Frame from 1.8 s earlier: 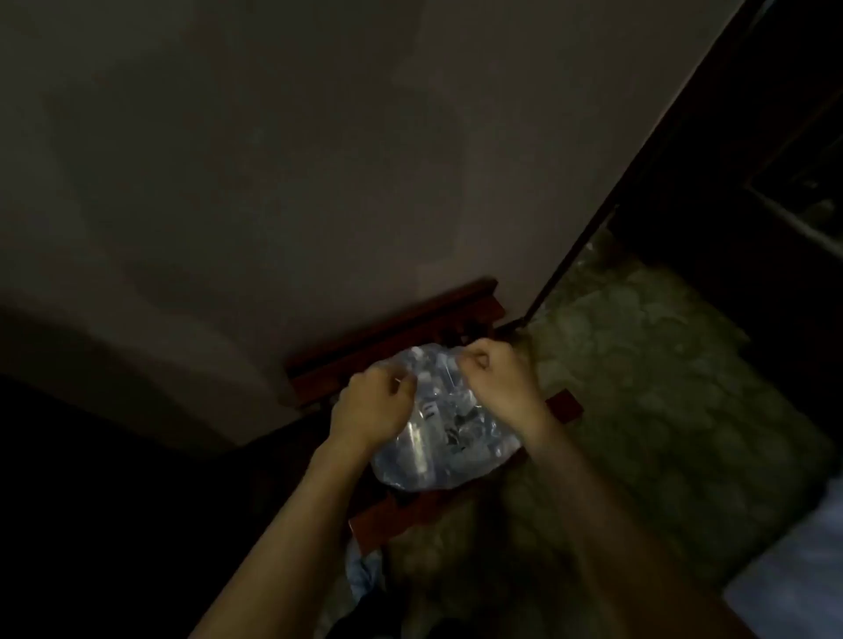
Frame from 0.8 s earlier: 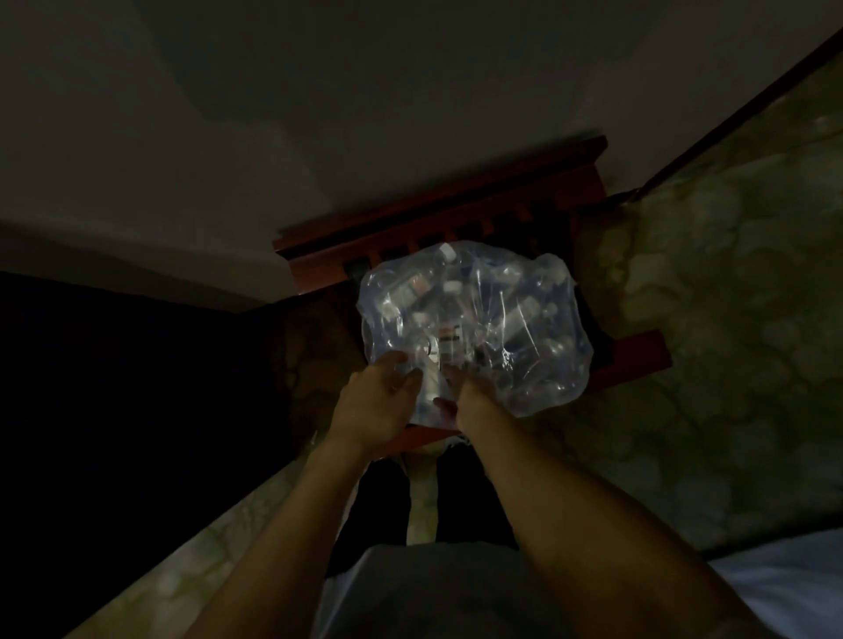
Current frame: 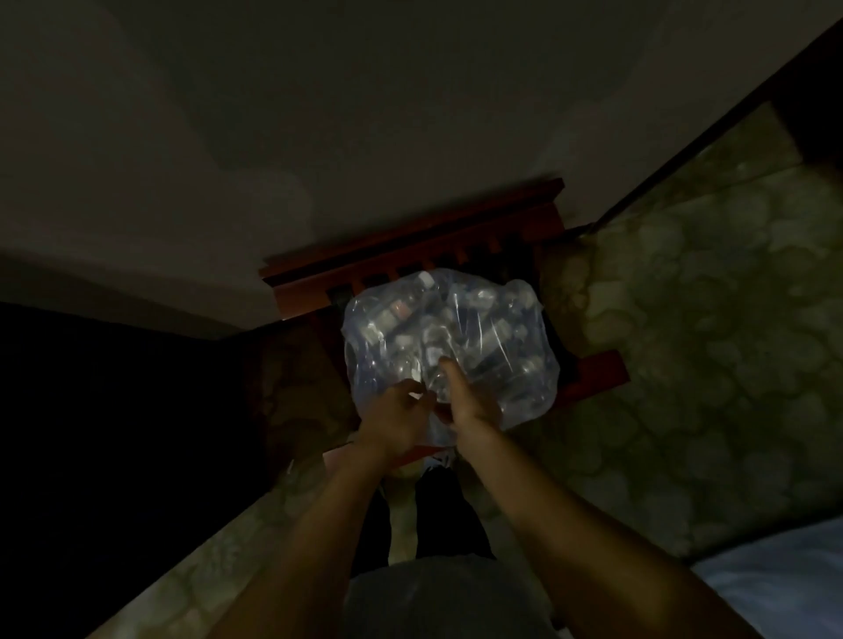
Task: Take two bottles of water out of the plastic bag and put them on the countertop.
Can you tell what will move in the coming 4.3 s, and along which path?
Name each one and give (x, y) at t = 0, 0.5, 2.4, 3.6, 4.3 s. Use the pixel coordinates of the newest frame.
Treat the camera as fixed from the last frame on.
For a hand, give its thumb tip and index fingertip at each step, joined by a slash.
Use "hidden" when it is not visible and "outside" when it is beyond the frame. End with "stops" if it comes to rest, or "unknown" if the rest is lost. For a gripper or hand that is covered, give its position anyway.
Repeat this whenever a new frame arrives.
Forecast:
clear water bottle with white cap: hidden (421, 355) (362, 364) (229, 294) outside
clear water bottle with white cap: hidden hidden hidden (332, 281) (48, 280)
clear plastic bag of water bottles: (450, 353) (446, 360) (451, 362) (425, 393) (425, 393)
left hand: (431, 387)/(431, 392) (459, 355)/(445, 376) (345, 348)/(370, 364) (216, 321)/(268, 310) outside
right hand: (438, 356)/(443, 388) (428, 377)/(451, 376) (454, 387)/(463, 386) (304, 322)/(311, 302) outside/(87, 314)

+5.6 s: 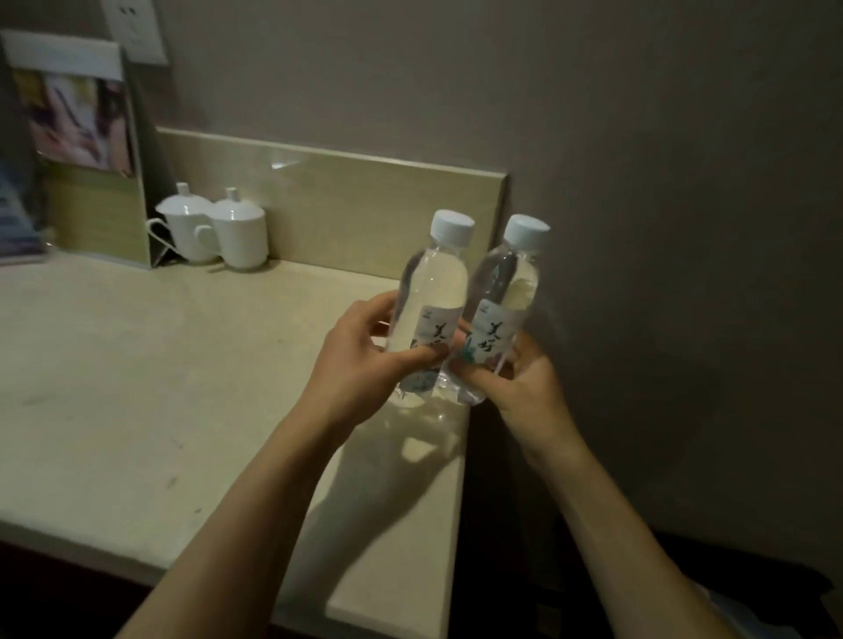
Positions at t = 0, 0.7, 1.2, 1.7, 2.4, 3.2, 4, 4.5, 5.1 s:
clear water bottle with white cap: (428, 308) (240, 246) (225, 218) (238, 219) (256, 215) (265, 212) stops
clear water bottle with white cap: (497, 311) (290, 248) (258, 219) (272, 223) (282, 215) (288, 211) stops
left hand: (442, 343)/(423, 294) (278, 287)/(276, 255) (269, 250)/(257, 225) (272, 254)/(260, 231) (282, 259)/(267, 254) (284, 253)/(275, 263) stops
right hand: (450, 366)/(467, 320) (297, 306)/(325, 275) (278, 272)/(305, 247) (282, 275)/(318, 259) (294, 265)/(327, 258) (299, 260)/(329, 254) (300, 253)/(329, 248) stops

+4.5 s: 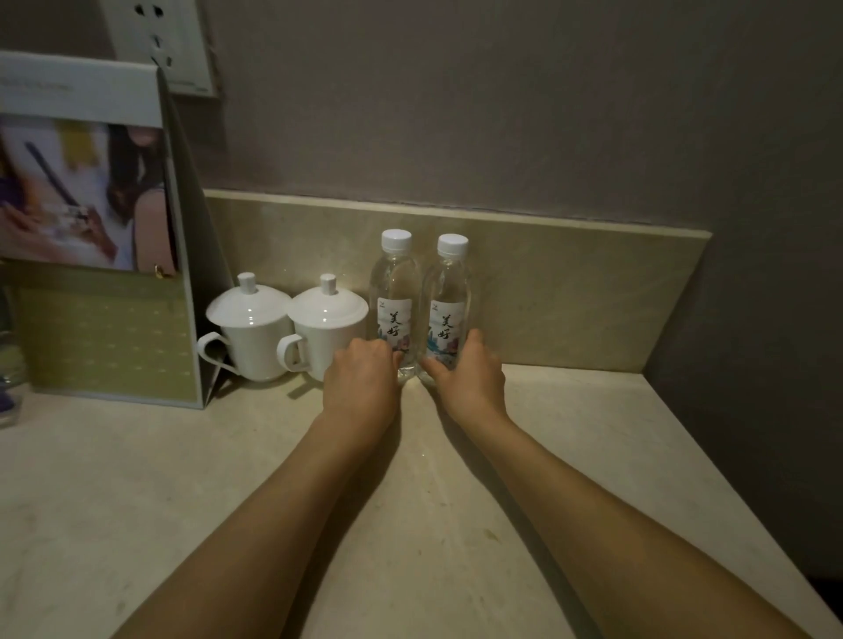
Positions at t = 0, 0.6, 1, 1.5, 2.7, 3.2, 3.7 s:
clear water bottle with white cap: (394, 306) (393, 307) (393, 307) (392, 307) (595, 412) hidden hidden
clear water bottle with white cap: (447, 308) (445, 311) (447, 312) (444, 311) (644, 407) hidden hidden
left hand: (395, 347)/(380, 360) (392, 351)/(379, 361) (386, 358)/(381, 361) (392, 351)/(384, 356) outside outside outside
right hand: (422, 355)/(454, 341) (423, 354)/(453, 344) (424, 353)/(453, 342) (424, 354)/(453, 345) outside outside outside

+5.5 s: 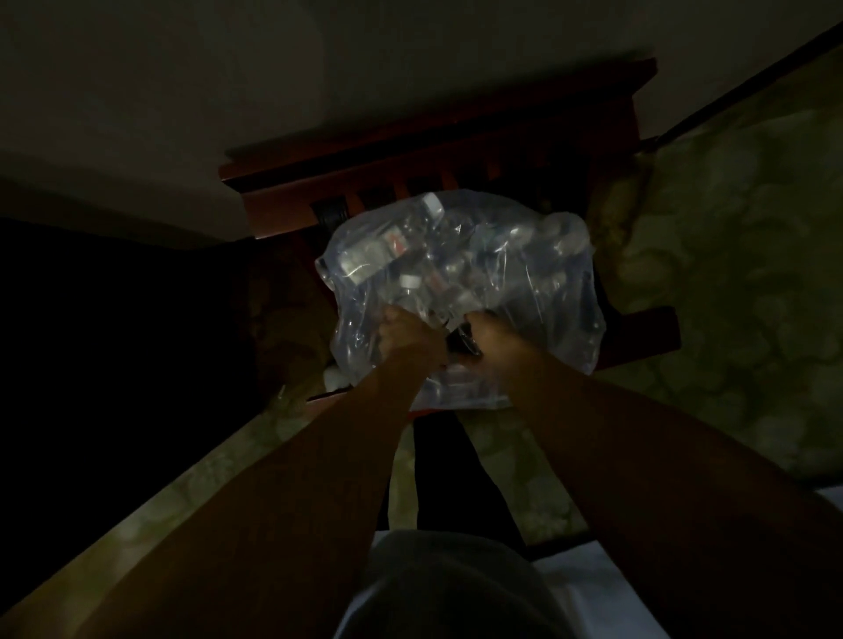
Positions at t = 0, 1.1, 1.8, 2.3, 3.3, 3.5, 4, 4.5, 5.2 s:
clear water bottle with white cap: (412, 300) hidden (433, 260) (287, 153) hidden hidden hidden hidden hidden
clear water bottle with white cap: hidden hidden (479, 342) (420, 240) hidden hidden hidden hidden hidden
left hand: (435, 333)/(391, 319) (445, 340)/(417, 311) (459, 277)/(422, 213) (308, 121)/(249, 103) unknown
right hand: (463, 317)/(454, 327) (458, 320)/(455, 331) (451, 300)/(474, 331) (367, 196)/(423, 223) unknown

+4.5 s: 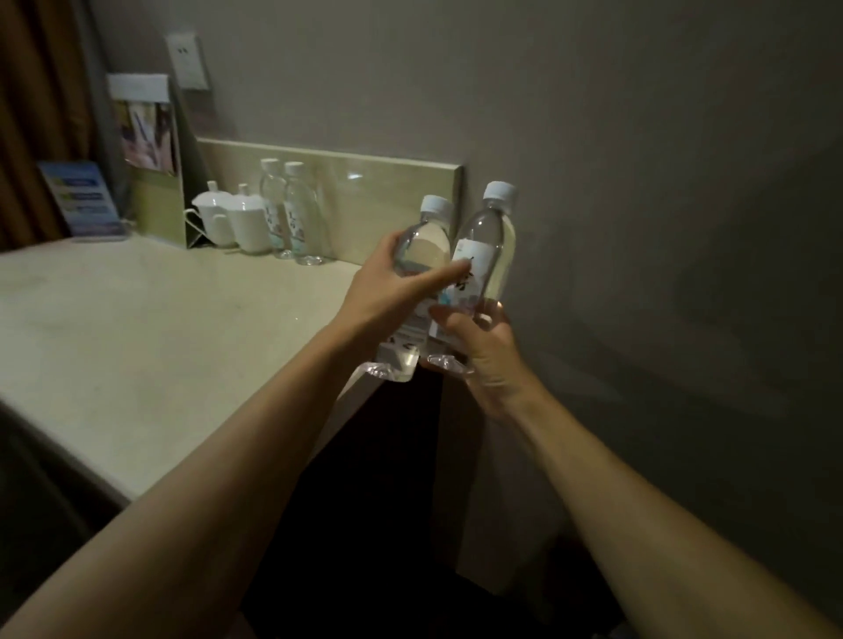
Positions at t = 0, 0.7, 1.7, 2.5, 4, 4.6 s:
clear water bottle with white cap: (415, 287) (337, 252) (342, 245) (338, 260) (363, 244) (368, 240)
clear water bottle with white cap: (476, 277) (312, 244) (309, 227) (318, 243) (330, 227) (335, 222)
left hand: (467, 262)/(433, 236) (287, 209)/(297, 211) (276, 202)/(299, 195) (281, 275)/(285, 247) (312, 257)/(302, 251) (318, 252)/(310, 243)
right hand: (431, 312)/(444, 298) (295, 263)/(311, 265) (297, 266)/(324, 246) (294, 281)/(342, 267) (321, 261)/(352, 256) (328, 253)/(356, 252)

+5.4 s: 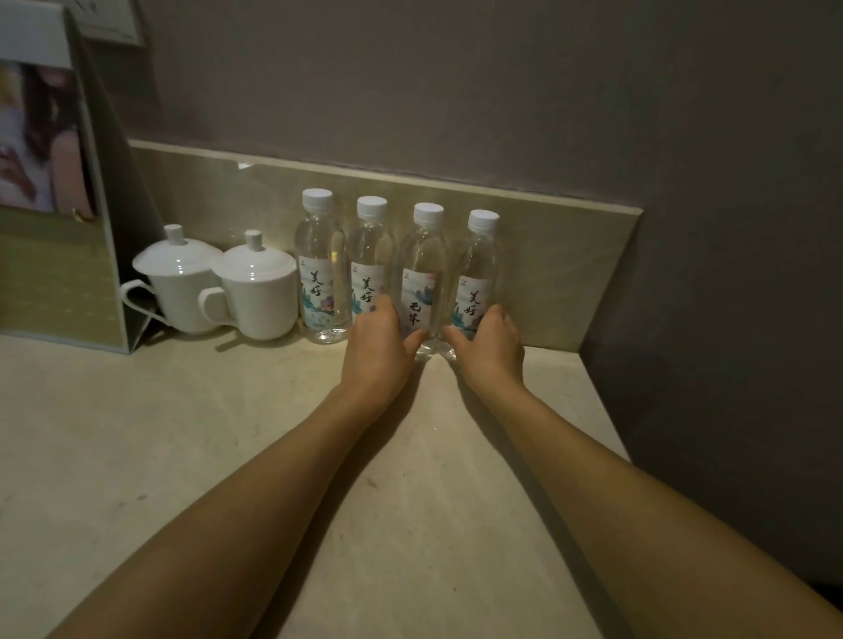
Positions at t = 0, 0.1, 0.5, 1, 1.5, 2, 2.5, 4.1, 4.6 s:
clear water bottle with white cap: (423, 279) (421, 279) (421, 280) (423, 279) (412, 262) (412, 262) hidden hidden hidden
left hand: (423, 328)/(397, 313) (424, 328)/(397, 311) (426, 328)/(401, 312) (428, 328)/(403, 318) (482, 299)/(479, 322) outside outside outside unknown
right hand: (445, 323)/(477, 315) (445, 322)/(479, 316) (444, 323)/(479, 314) (445, 324)/(478, 317) (527, 313)/(542, 309) outside outside outside outside

